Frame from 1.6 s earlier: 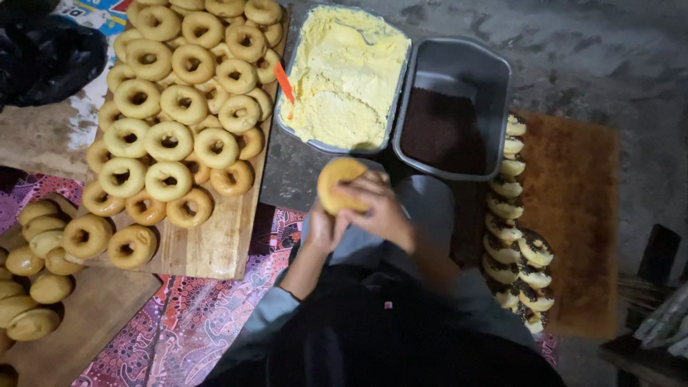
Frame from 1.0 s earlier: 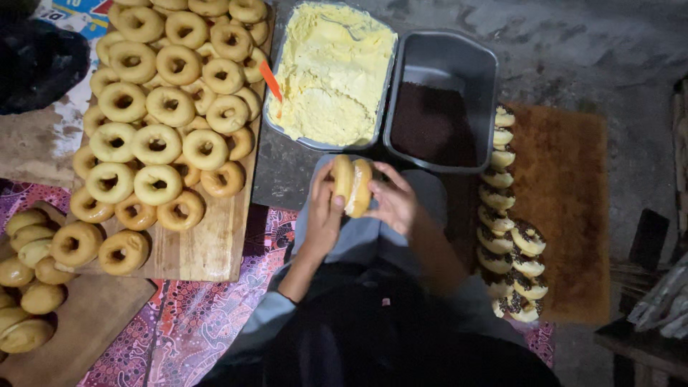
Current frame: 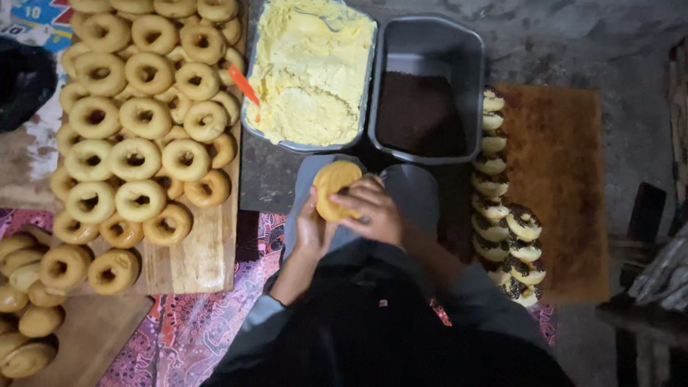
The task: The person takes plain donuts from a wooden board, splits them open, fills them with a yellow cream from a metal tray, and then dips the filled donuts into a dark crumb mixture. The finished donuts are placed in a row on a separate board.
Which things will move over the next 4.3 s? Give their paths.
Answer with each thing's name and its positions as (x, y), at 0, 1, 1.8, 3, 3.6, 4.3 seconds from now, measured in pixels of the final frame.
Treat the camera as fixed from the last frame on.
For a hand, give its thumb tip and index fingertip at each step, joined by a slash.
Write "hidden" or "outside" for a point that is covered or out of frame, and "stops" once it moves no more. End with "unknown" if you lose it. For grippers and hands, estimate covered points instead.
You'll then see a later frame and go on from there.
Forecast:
golden ring donut: (341, 189) (407, 135) (535, 194) (519, 206) stops
golden ring donut: (325, 193) (343, 184) (349, 178) (389, 208) (410, 137) (511, 173)
left hand: (307, 187)/(331, 178) (314, 180)/(338, 172) (325, 171)/(346, 162) (372, 186)/(387, 189) (356, 176)/(370, 176) (360, 180)/(372, 172)
right hand: (344, 219)/(337, 195) (405, 141)/(402, 132) (553, 206)/(557, 198) (450, 190)/(439, 181) (403, 144)/(404, 130) (531, 189)/(529, 183)

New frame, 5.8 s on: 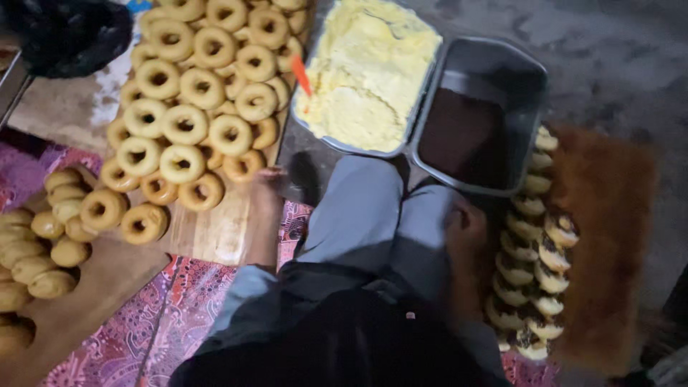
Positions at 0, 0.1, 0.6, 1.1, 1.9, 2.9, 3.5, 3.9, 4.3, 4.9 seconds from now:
pale ring donut: (138, 156) (138, 156) (144, 152) (224, 161) (363, 110) (355, 125) (364, 182) (383, 204) (397, 199) (470, 149)
pale ring donut: (182, 163) (182, 163) (165, 154) (241, 181) (319, 182) (329, 178) (335, 182) (358, 199) (373, 215) (361, 198)
left hand: (262, 172)/(272, 175) (209, 166)/(213, 170) (158, 140)/(131, 143) (232, 182)/(195, 182) (294, 170)/(314, 168) (303, 166)/(324, 160) (312, 174)/(339, 167) (342, 189)/(365, 186) (358, 198)/(380, 198) (337, 189)/(361, 183)
right hand: (455, 215)/(458, 207) (459, 211)/(461, 205) (464, 210)/(466, 204) (422, 203)/(427, 193) (355, 136)/(350, 117) (347, 150)/(341, 132) (361, 207)/(360, 183) (382, 230)/(378, 208) (389, 226)/(392, 203) (469, 162)/(475, 144)

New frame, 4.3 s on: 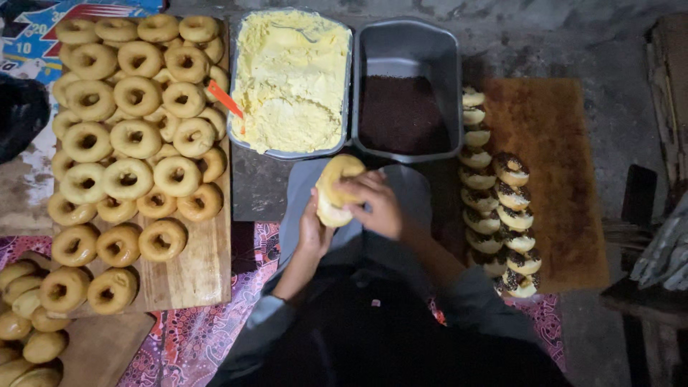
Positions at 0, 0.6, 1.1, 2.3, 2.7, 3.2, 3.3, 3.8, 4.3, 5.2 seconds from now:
pale ring donut: (343, 178) (402, 117) (392, 133) (505, 151) stops
pale ring donut: (332, 204) (315, 187) (318, 185) (333, 178) (368, 196) (388, 115) (384, 116) (396, 124) (510, 135) (519, 131)
left hand: (312, 192)/(333, 186) (289, 189)/(311, 177) (292, 190)/(310, 178) (297, 180)/(316, 170) (347, 174)/(365, 181) (351, 159)/(372, 170) stops
right hand: (345, 206)/(339, 183) (404, 129)/(405, 111) (396, 147)/(396, 134) (518, 161)/(521, 155) (410, 180)/(396, 173) (393, 123)/(399, 109) (383, 126)/(386, 110) (418, 127)/(410, 118) (522, 145)/(512, 140) (463, 159)/(457, 154)

